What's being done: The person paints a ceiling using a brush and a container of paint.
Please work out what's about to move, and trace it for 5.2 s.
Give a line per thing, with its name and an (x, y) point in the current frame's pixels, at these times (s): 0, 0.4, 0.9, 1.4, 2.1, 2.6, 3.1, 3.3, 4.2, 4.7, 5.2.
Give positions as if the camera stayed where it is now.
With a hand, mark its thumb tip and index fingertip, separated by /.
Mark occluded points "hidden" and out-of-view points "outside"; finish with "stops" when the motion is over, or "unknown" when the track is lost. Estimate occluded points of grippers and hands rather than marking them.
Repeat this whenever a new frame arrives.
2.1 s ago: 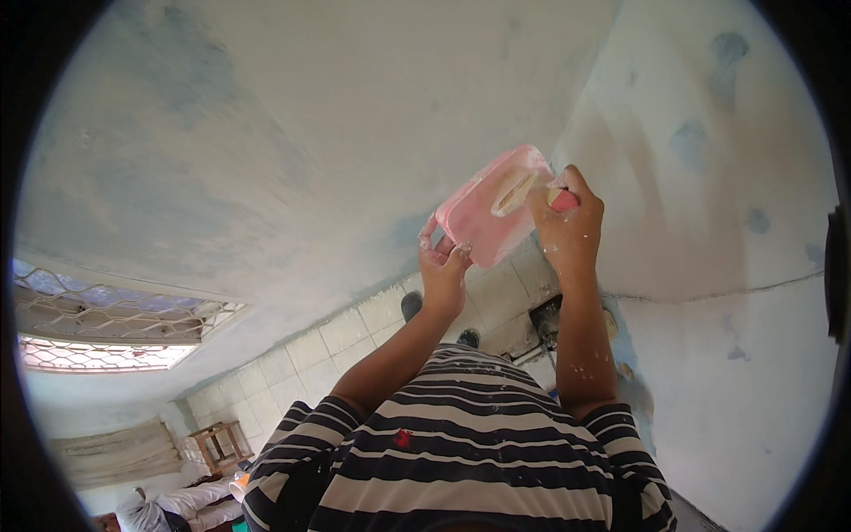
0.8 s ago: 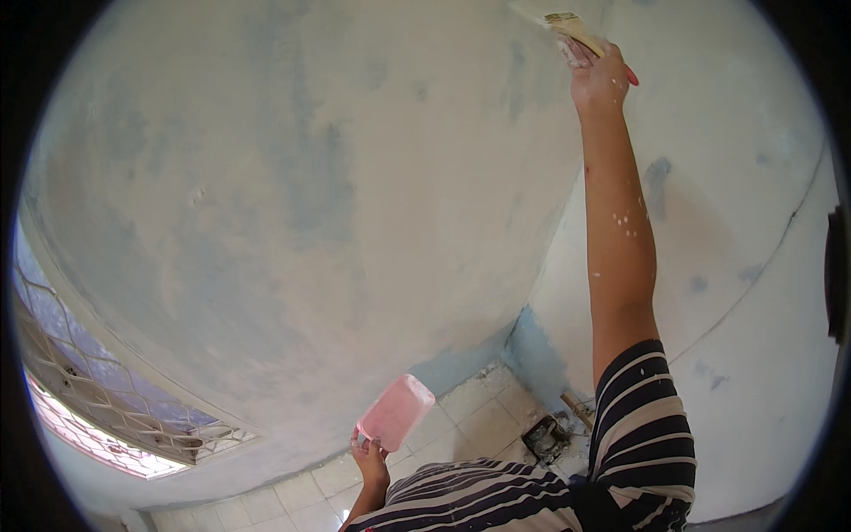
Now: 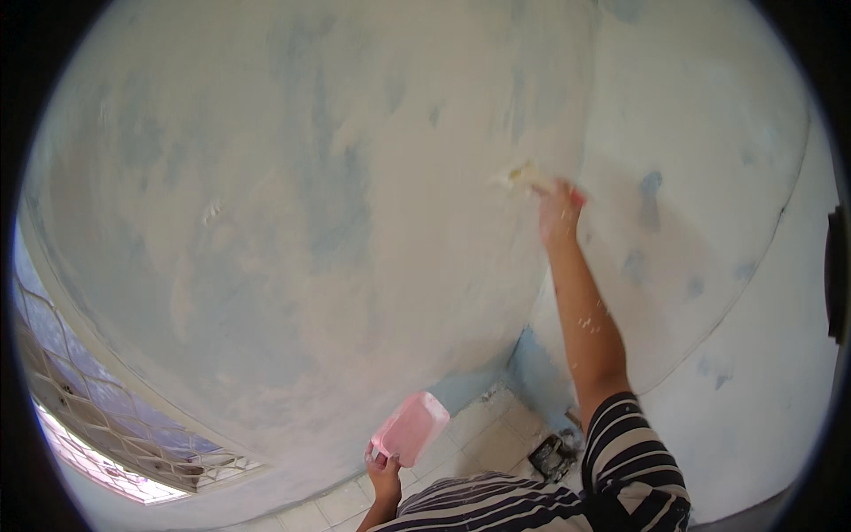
pink plastic paint container: (411, 428) (418, 418) (428, 414) (436, 425) (418, 427) (401, 433) (390, 436) (381, 438) (427, 419) (449, 423) (457, 422)
red-tipped wooden paintbrush: (535, 181) (569, 101) (530, 298) (517, 260) (501, 314) (524, 267) (493, 342) (514, 268) (526, 265) (527, 264) (505, 384)
left hand: (405, 454)/(383, 439) (404, 450)/(376, 439) (419, 440)/(391, 429) (433, 457)/(406, 455) (406, 451)/(382, 445) (379, 452)/(361, 437) (368, 455)/(354, 439) (356, 459)/(341, 444) (407, 441)/(393, 433) (437, 446)/(421, 443) (446, 445)/(429, 438)
right hand: (568, 183)/(568, 181) (581, 108)/(577, 108) (547, 293)/(548, 302) (529, 273)/(529, 271) (522, 323)/(518, 321) (544, 285)/(541, 283) (516, 335)/(516, 334) (530, 274)/(532, 270) (543, 283)/(544, 279) (549, 280)/(548, 277) (513, 376)/(513, 377)

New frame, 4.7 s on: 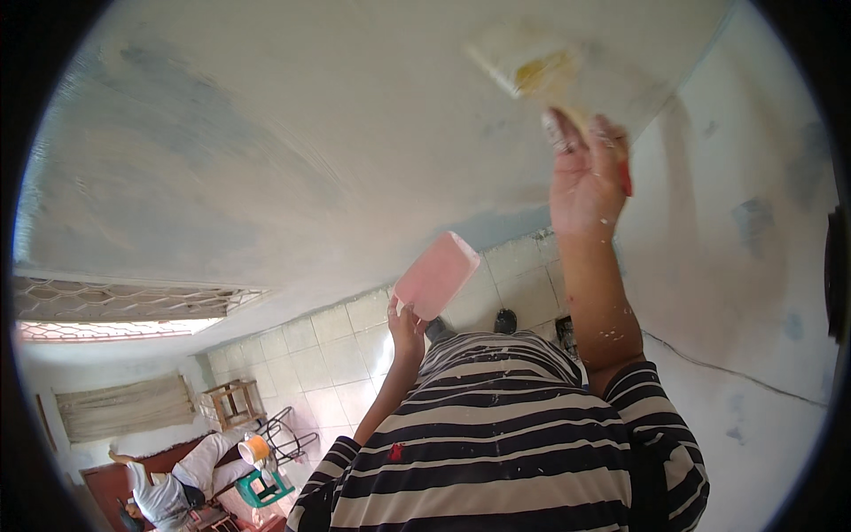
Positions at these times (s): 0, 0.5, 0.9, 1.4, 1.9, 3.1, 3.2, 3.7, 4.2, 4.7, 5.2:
pink plastic paint container: (436, 275) (441, 279) (428, 260) (406, 273) (384, 284) (405, 280) (417, 279) (498, 251) (499, 256) (492, 243) (397, 237)
red-tipped wooden paintbrush: (551, 88) (529, 240) (556, 217) (425, 310) (396, 289) (387, 309) (376, 329) (516, 296) (526, 292) (501, 267) (387, 271)
left hand: (408, 304)/(400, 291) (414, 307)/(406, 289) (398, 289)/(396, 272) (377, 296)/(365, 269) (362, 313)/(348, 281) (367, 305)/(362, 281) (374, 304)/(367, 278) (459, 278)/(435, 231) (455, 280)/(435, 226) (452, 276)/(430, 227) (356, 280)/(346, 232)
right hand: (588, 130)/(590, 123) (541, 234)/(542, 235) (589, 244)/(594, 234) (441, 340)/(447, 335) (393, 307)/(398, 302) (396, 327)/(389, 322) (385, 343)/(380, 336) (522, 309)/(531, 304) (544, 306)/(542, 297) (504, 280)/(506, 272) (396, 280)/(402, 270)

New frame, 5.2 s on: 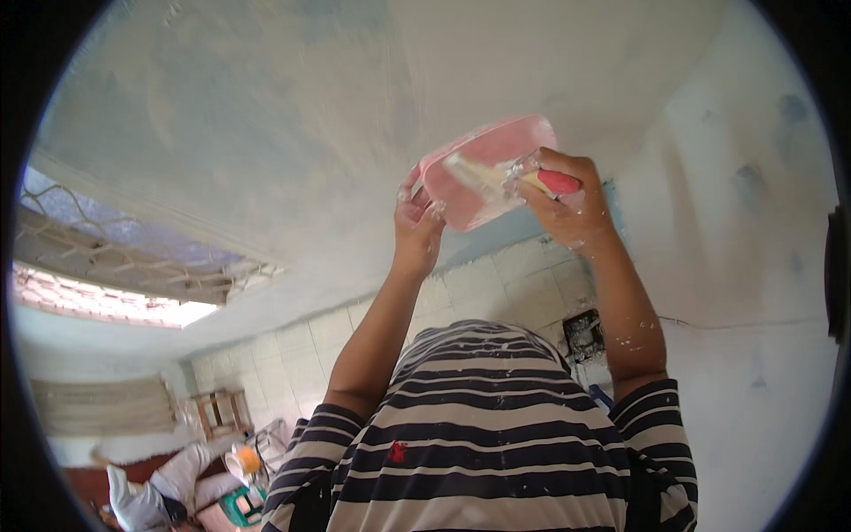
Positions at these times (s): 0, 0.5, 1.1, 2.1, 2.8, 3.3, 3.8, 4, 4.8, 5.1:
pink plastic paint container: (487, 170) (472, 196) (488, 204) (463, 254) (512, 242) (497, 228) (495, 236) (494, 235) (482, 241) (487, 248)
red-tipped wooden paintbrush: (505, 177) (454, 224) (523, 212) (613, 224) (623, 111) (639, 25) hidden hidden (660, 104) (684, 54)
left hand: (444, 208)/(424, 169) (420, 224)/(411, 191) (449, 231)/(433, 199) (441, 274)/(422, 259) (488, 263)/(469, 249) (479, 248)/(459, 240) (476, 254)/(458, 243) (469, 252)/(452, 240) (450, 251)/(439, 232) (454, 257)/(442, 246)
right hand: (515, 185)/(521, 176) (464, 235)/(470, 226) (525, 232)/(526, 220) (627, 253)/(631, 252) (646, 108)/(645, 108) (663, 46)/(668, 58) unknown

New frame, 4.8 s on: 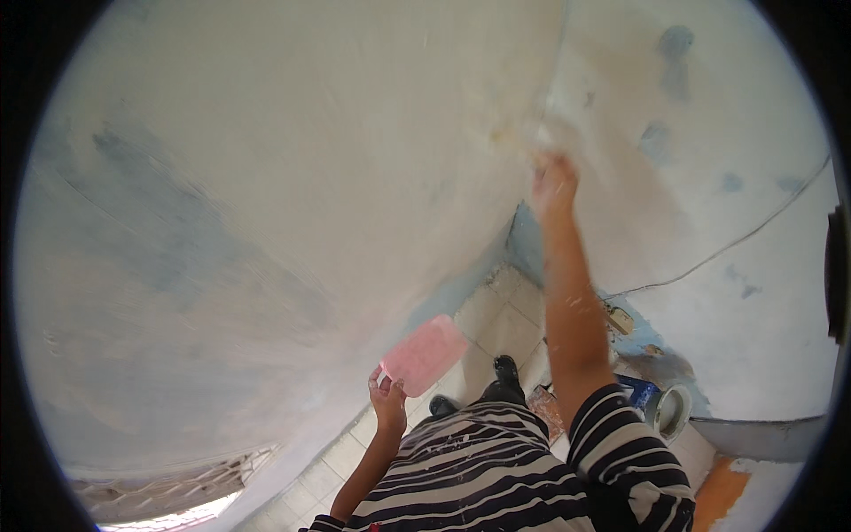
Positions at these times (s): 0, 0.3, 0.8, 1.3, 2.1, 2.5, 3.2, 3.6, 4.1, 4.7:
pink plastic paint container: (423, 355) (430, 357) (414, 362) (436, 373) (434, 366) (407, 360) (396, 415) (353, 439) (342, 431) (387, 379)
red-tipped wooden paintbrush: (524, 144) (528, 82) (495, 249) (486, 242) (497, 256) (517, 317) (428, 450) (385, 479) (381, 474) (463, 394)
left hand: (401, 380)/(384, 365) (407, 383)/(392, 374) (397, 396)/(375, 385) (426, 405)/(401, 400) (417, 400)/(398, 394) (382, 396)/(364, 382) (383, 456)/(339, 422) (359, 476)/(309, 452) (347, 468)/(305, 448) (398, 423)/(337, 408)
right hand: (545, 151)/(548, 148) (551, 97)/(555, 98) (507, 240)/(511, 239) (501, 239)/(505, 238) (506, 251)/(514, 240) (561, 330)/(569, 313) (441, 444)/(457, 451) (402, 476)/(411, 485) (392, 472)/(404, 479) (487, 393)/(503, 388)

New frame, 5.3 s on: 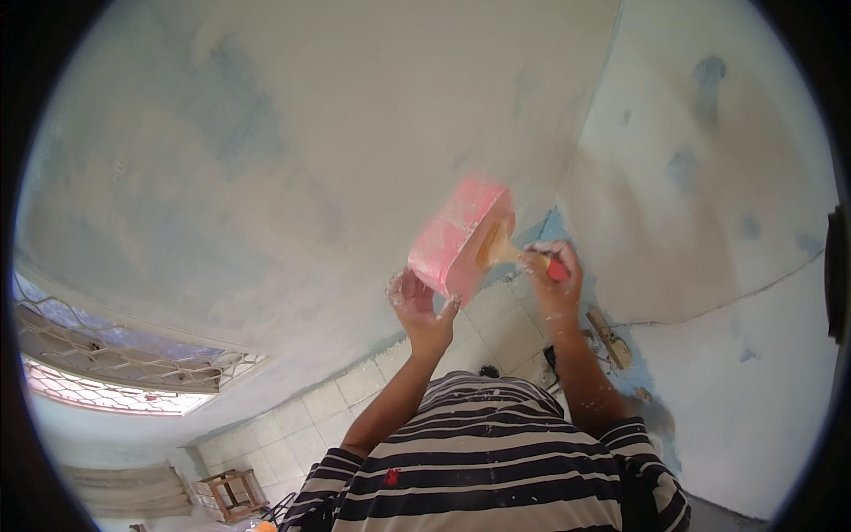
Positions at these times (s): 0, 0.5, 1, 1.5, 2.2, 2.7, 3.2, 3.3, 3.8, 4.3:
pink plastic paint container: (461, 241) (407, 317) (405, 324) (425, 323) (416, 334) (398, 344) (371, 348) (368, 344) (366, 342) (371, 336)
red-tipped wooden paintbrush: (513, 253) (496, 270) (519, 201) (518, 169) (526, 186) (527, 120) (495, 109) (505, 126) (479, 129) (481, 182)
left hand: (457, 296)/(403, 269) (405, 343)/(373, 340) (397, 347)/(368, 344) (418, 344)/(390, 339) (405, 356)/(380, 353) (382, 363)/(360, 352) (356, 363)/(337, 348) (353, 361)/(335, 346) stops
right hand: (525, 260)/(533, 259) (524, 263)/(525, 261) (536, 197)/(534, 197) (548, 178)/(545, 175) (551, 184)/(547, 185) (567, 145)/(562, 140) (537, 133)/(536, 132) (544, 151)/(543, 149) (516, 145)/(521, 145) (502, 186)/(518, 179)

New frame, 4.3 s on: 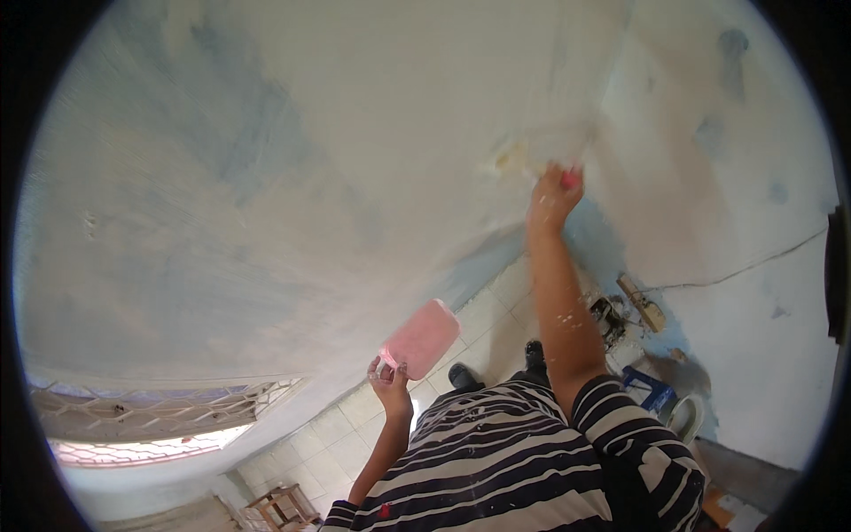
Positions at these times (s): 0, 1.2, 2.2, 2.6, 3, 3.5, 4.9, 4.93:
pink plastic paint container: (419, 339) (531, 218) (526, 237) (488, 304) (492, 335) (494, 325) (514, 284) (512, 283)
red-tipped wooden paintbrush: (527, 164) (609, 197) (559, 253) (513, 326) (511, 350) (504, 352) (620, 125) (610, 115)
left hand: (402, 364)/(380, 356) (539, 267)/(478, 243) (536, 298)/(472, 265) (493, 364)/(425, 323) (459, 389)/(420, 315) (460, 385)/(420, 305) (509, 324)/(482, 307) (508, 324)/(481, 307)
right hand: (551, 167)/(564, 158) (633, 220)/(640, 210) (571, 273)/(567, 262) (530, 331)/(524, 326) (531, 333)/(536, 314) (538, 326)/(543, 302) (613, 129)/(616, 130) (617, 118)/(621, 119)

